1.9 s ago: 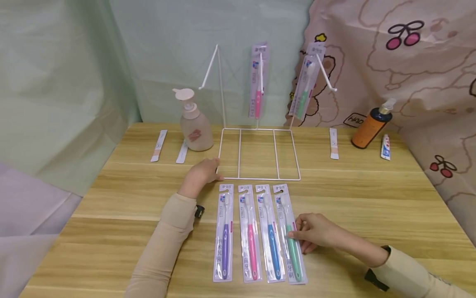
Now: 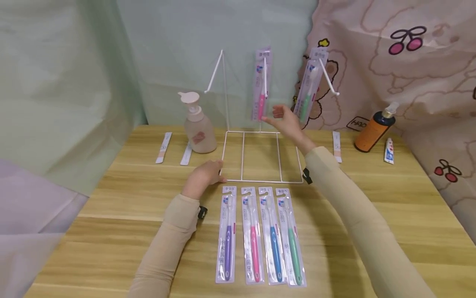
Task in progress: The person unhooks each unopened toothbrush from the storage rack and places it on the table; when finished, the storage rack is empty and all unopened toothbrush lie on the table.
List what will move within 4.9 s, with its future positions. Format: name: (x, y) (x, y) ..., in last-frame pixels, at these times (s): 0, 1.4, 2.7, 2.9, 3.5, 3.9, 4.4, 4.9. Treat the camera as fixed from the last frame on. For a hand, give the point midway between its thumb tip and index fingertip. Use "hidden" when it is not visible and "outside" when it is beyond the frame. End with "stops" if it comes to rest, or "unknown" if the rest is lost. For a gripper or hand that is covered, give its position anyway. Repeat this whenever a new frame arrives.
packaged pink toothbrush: (263, 85) (264, 91) (264, 115) (265, 119) (266, 135) (266, 140) (269, 138) (283, 167)
right hand: (260, 112) (252, 112) (251, 138) (254, 144) (256, 162) (256, 174) (257, 174) (276, 187)

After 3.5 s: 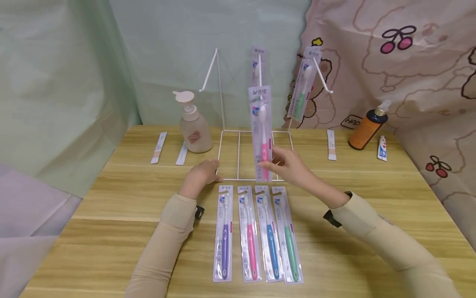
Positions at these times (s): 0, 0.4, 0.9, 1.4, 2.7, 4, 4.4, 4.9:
packaged pink toothbrush: (262, 134) (262, 139) (264, 136) (279, 165) (310, 229) (305, 232) stops
right hand: (252, 161) (252, 172) (252, 172) (272, 185) (302, 238) (295, 187) (279, 147) (259, 116)

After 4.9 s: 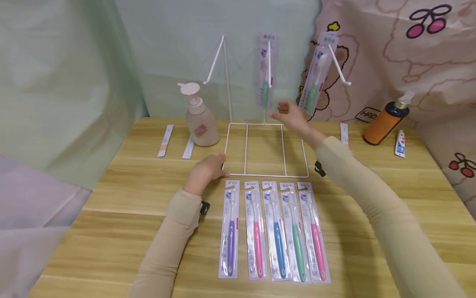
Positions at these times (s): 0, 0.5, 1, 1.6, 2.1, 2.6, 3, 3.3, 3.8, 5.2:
packaged green toothbrush: (266, 72) (263, 69) (263, 72) (265, 82) (266, 96) (268, 111) (270, 125) (267, 134) (269, 137) (341, 207)
right hand: (267, 109) (258, 89) (256, 95) (257, 105) (258, 120) (259, 136) (259, 151) (258, 161) (262, 169) (337, 222)

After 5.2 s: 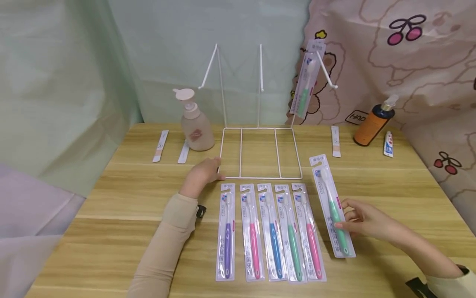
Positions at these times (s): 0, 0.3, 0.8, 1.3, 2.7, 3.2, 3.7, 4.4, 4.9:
packaged green toothbrush: (332, 205) (341, 217) (333, 230) (328, 230) stops
packaged green toothbrush: (307, 79) (307, 79) (307, 79) (307, 79) (307, 79) (307, 80) (305, 82) (310, 91) (313, 103)
right hand: (330, 220) (337, 230) (330, 242) (329, 242) (309, 124) (297, 102) (291, 91) (296, 103) (298, 116)

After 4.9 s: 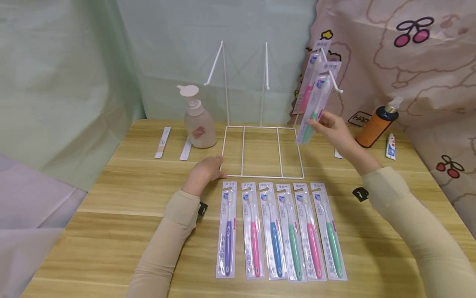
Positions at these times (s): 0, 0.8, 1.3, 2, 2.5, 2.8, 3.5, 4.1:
packaged green toothbrush: (318, 103) (325, 123) (325, 130) (349, 129) (365, 173) (371, 196) (365, 227) (355, 230)
right hand: (302, 116) (309, 139) (310, 146) (330, 150) (357, 185) (363, 203) (355, 225) (351, 232)

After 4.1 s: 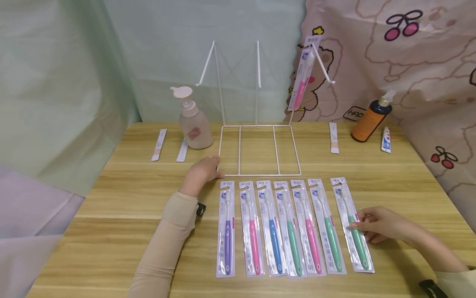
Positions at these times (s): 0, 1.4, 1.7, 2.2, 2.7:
right hand: (348, 227) (329, 160) (317, 133) (301, 106) (294, 87)

